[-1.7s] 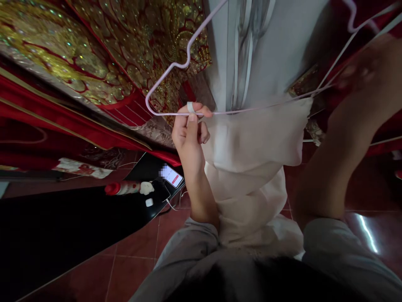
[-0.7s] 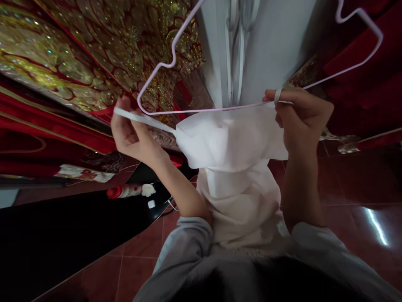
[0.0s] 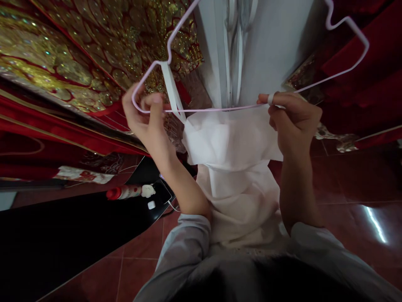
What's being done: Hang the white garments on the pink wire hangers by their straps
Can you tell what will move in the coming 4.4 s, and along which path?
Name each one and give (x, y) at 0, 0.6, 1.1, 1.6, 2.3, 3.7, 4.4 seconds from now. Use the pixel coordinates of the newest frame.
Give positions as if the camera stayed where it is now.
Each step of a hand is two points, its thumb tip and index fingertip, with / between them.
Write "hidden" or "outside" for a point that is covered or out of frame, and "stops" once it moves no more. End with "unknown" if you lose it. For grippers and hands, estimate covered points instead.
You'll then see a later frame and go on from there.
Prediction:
pink wire hanger: (248, 107) (252, 101) (249, 103) (246, 105) (237, 107) (254, 102) (254, 104)
left hand: (153, 94)/(142, 88) (169, 99)/(176, 105) (169, 98)/(175, 104) (181, 111)/(189, 115) (130, 115)/(132, 105) (179, 104)/(194, 105) (142, 115)/(134, 104)
right hand: (270, 109)/(263, 103) (369, 66)/(389, 48) (326, 55)/(335, 4) (240, 128)/(235, 109) (238, 125)/(234, 106) (353, 67)/(384, 46) (270, 108)/(259, 97)

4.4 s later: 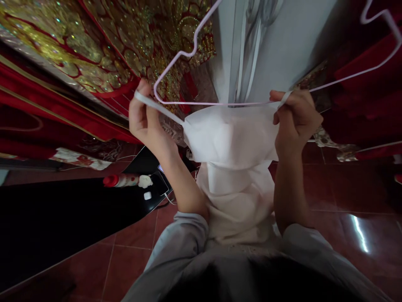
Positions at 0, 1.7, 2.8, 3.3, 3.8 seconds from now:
pink wire hanger: (267, 102) (262, 97) (246, 105) (254, 104) (245, 102)
white strappy dress: (234, 172) (243, 170) (237, 172) (238, 172) (242, 173)
left hand: (150, 102)/(144, 89) (184, 93)/(188, 95) (171, 89)/(190, 101) (151, 108)/(145, 90) (181, 96)/(195, 94)
right hand: (283, 108)/(273, 96) (338, 81)/(371, 35) (248, 124)/(249, 104) (249, 123)/(250, 103) (250, 124)/(250, 99)

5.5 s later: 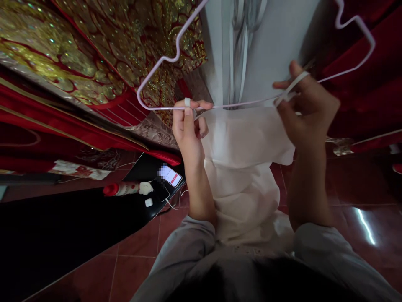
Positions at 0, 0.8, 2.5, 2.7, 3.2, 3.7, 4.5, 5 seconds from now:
pink wire hanger: (254, 102) (258, 101) (259, 101) (251, 105) (247, 106) (255, 104) (260, 100) (262, 99)
left hand: (189, 102)/(199, 110) (179, 83)/(154, 64) (172, 96)/(171, 100) (175, 97)/(179, 103) (96, 71)/(142, 56) (182, 104)/(192, 102) (187, 101)/(197, 107) (186, 100)/(197, 106)
right hand: (279, 105)/(296, 67) (270, 114)/(283, 79) unknown

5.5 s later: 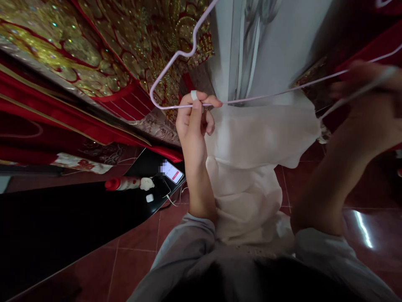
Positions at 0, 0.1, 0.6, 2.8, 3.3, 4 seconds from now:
pink wire hanger: (276, 94) (278, 95) (278, 98) (272, 96) (258, 102) (255, 103)
left hand: (196, 96)/(208, 102) (197, 98)/(208, 103) (164, 101)/(146, 89) (180, 91)/(180, 97) (182, 101)/(203, 112) (176, 100)/(188, 99)
right hand: (348, 93)/(355, 74) (311, 101)/(307, 84) (286, 108)/(289, 89) (369, 28)/(351, 21) (250, 123)/(251, 101) (250, 123)/(251, 102)

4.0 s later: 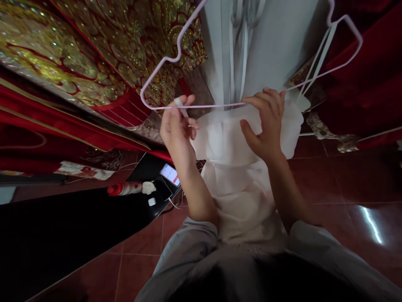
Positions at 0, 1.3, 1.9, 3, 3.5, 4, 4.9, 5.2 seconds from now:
pink wire hanger: (246, 103) (260, 97) (263, 101) (253, 97) (258, 96) (258, 99) (245, 104) (236, 105)
left hand: (170, 105)/(181, 104) (180, 99)/(191, 111) (147, 118)/(142, 106) (178, 97)/(184, 103) (179, 98)/(184, 104) (180, 99)/(185, 105) (92, 113)/(109, 79) (185, 103)/(194, 101)

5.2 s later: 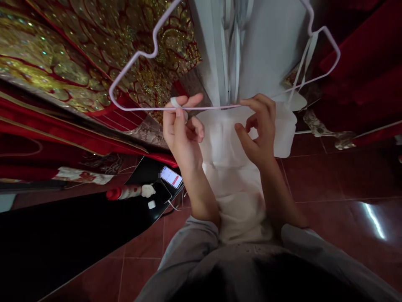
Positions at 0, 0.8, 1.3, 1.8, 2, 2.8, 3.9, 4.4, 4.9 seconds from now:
pink wire hanger: (229, 107) (243, 101) (247, 103) (247, 99) (244, 102) (259, 102) (241, 97) (237, 100) (248, 96)
white strappy dress: (235, 174) (241, 172) (243, 171) (237, 171) stops
left hand: (178, 106)/(187, 104) (195, 107)/(199, 109) (190, 107)/(196, 109) (187, 104)/(193, 105) (185, 109)/(190, 108) (185, 78)/(175, 76) (160, 96)/(181, 109) (159, 96)/(178, 109) (162, 98)/(179, 111)
right hand: (238, 128)/(238, 104) (298, 98)/(314, 82) (325, 56)/(323, 14) unknown

